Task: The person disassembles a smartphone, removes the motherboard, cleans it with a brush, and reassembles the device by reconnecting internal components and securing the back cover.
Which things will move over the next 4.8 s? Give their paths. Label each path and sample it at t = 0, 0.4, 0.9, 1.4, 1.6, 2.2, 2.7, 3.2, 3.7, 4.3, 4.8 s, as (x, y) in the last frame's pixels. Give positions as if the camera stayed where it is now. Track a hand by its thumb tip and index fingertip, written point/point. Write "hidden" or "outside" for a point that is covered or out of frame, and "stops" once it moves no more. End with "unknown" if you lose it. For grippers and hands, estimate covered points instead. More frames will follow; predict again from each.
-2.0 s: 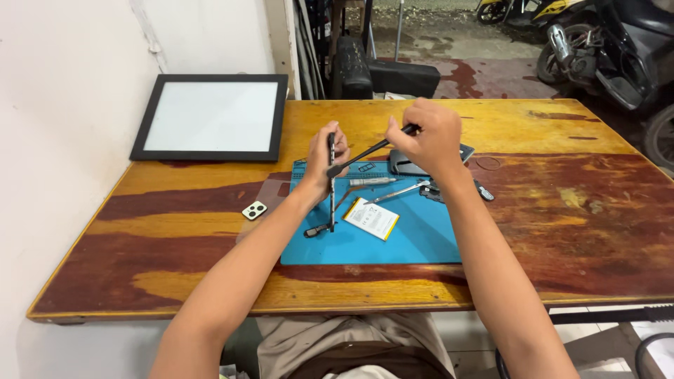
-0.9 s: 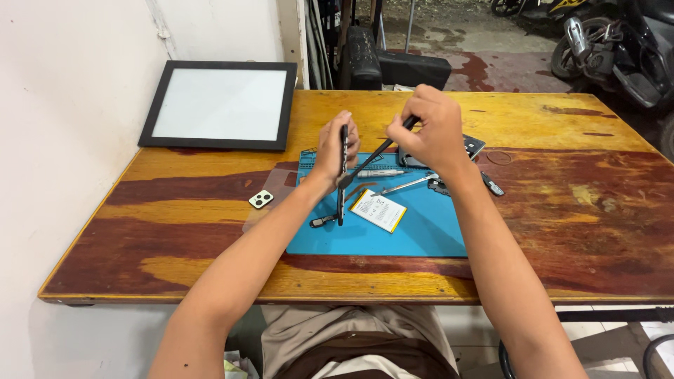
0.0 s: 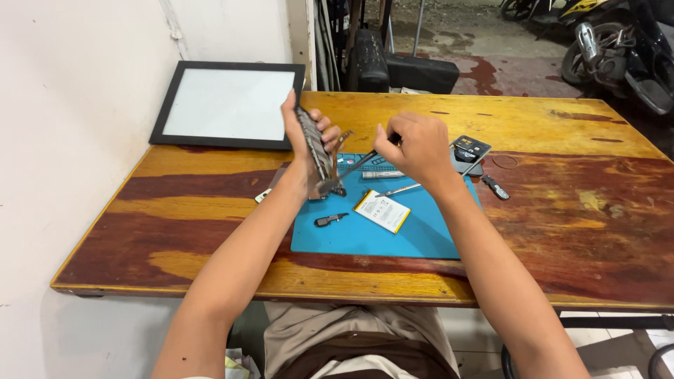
smartphone frame with orange flex cable: (318, 149) (307, 141) (322, 130) (321, 132) (321, 131) (339, 160) (339, 167) (340, 169) (340, 177) (348, 156) (355, 146)
black cleaning brush: (359, 163) (343, 156) (362, 143) (372, 146) (384, 140) (388, 147) (391, 146) (363, 175) (411, 137) (421, 107) (397, 102)
left hand: (286, 91)/(311, 117) (270, 105)/(299, 117) (281, 107)/(325, 106) (270, 112)/(320, 97) (274, 111)/(319, 97) (344, 109)/(358, 130) (353, 113)/(363, 137) (353, 115)/(363, 138) (364, 128)/(364, 155) (346, 99)/(366, 126) (340, 113)/(364, 107)
right hand: (379, 128)/(393, 138) (366, 129)/(377, 148) (383, 117)/(394, 134) (395, 116)/(406, 129) (409, 111)/(419, 122) (408, 114)/(420, 123) (410, 113)/(421, 122) (376, 140)/(389, 142) (433, 105)/(442, 115) (441, 90)/(452, 124) (412, 112)/(431, 131)

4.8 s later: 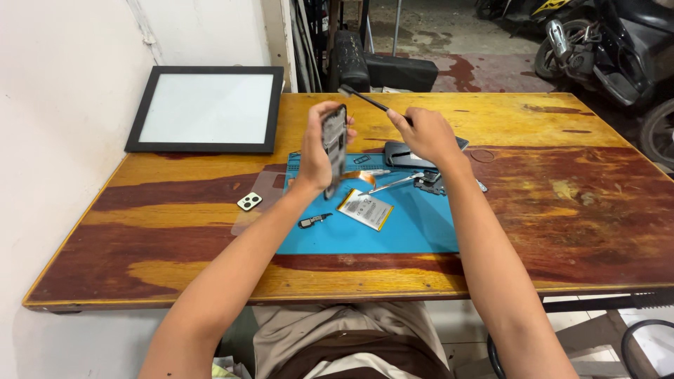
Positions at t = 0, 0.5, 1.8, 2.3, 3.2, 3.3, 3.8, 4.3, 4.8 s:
smartphone frame with orange flex cable: (335, 147) (321, 126) (312, 123) (301, 117) (305, 121) (306, 122) (301, 144) (319, 167) (314, 164)
black cleaning brush: (375, 103) (358, 100) (349, 103) (341, 130) (348, 106) (348, 108) (360, 117) (359, 124) (345, 137)
left hand: (318, 115)/(342, 108) (314, 126)/(327, 100) (301, 120)/(318, 97) (287, 109)/(307, 93) (289, 111)/(313, 93) (290, 111)/(313, 95) (278, 98)/(309, 90) (317, 107)/(324, 130) (303, 103)/(317, 124)
right hand: (390, 112)/(410, 131) (376, 109)/(381, 119) (364, 111)/(370, 128) (353, 130)/(365, 148) (360, 112)/(373, 126) (359, 114)/(373, 126) (371, 109)/(391, 134) (379, 118)/(393, 136) (364, 126)/(373, 141)

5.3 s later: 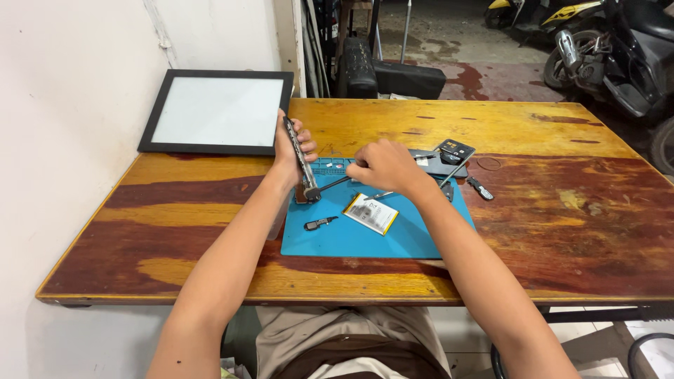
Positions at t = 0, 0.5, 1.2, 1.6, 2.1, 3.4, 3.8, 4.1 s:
smartphone frame with orange flex cable: (301, 158) (315, 165) stops
black cleaning brush: (339, 181) (346, 163) (352, 158) (352, 169) (359, 138) (370, 165) hidden hidden
gray pen-shaped precision tool: (371, 177) (371, 177) (371, 177) (371, 177) (371, 177) (376, 137) (367, 146) (354, 154)
left hand: (278, 110)/(294, 132) (300, 108)/(310, 131) (301, 106)/(311, 127) (306, 105)/(312, 129) (301, 108)/(311, 129) stops
right hand: (353, 168)/(367, 171) (362, 144)/(375, 156) (365, 141)/(380, 154) (368, 148)/(384, 156) (374, 123)/(387, 139) (365, 139)/(365, 127) (344, 139)/(339, 134) (336, 147)/(322, 145)

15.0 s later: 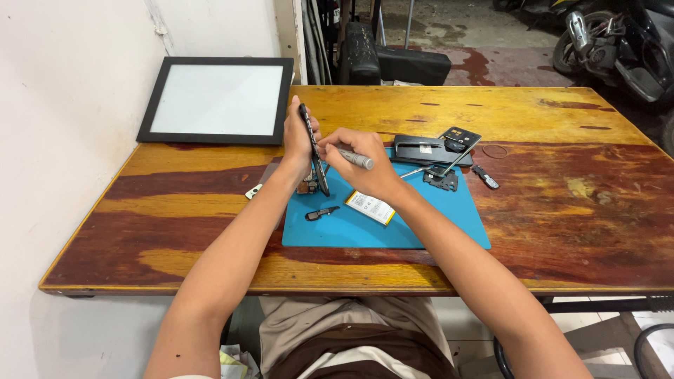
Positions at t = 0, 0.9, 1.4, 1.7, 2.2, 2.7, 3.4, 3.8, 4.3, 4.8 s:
smartphone frame with orange flex cable: (315, 151) (315, 150) (315, 149) (312, 151) (311, 154) (315, 157) (317, 153) (311, 152) (285, 123) (281, 132)
gray pen-shaped precision tool: (350, 157) (351, 157) (351, 157) (365, 142) (393, 144) (403, 150) (401, 165) stops
left hand: (295, 97)/(307, 116) (295, 97)/(308, 117) (295, 97)/(308, 116) (298, 99)/(306, 120) (312, 105)/(315, 124) (295, 90)/(335, 125) (309, 97)/(336, 107) (302, 91)/(340, 106) (237, 88)/(273, 78) (237, 86)/(278, 83)
right hand: (326, 148)/(322, 147) (327, 148)/(323, 148) (327, 149)/(323, 148) (338, 127)/(331, 136) (381, 146)/(384, 136) (413, 153)/(404, 143) (415, 167)/(413, 156) (423, 160)/(433, 161) (356, 159)/(369, 152) (314, 182)/(316, 176)

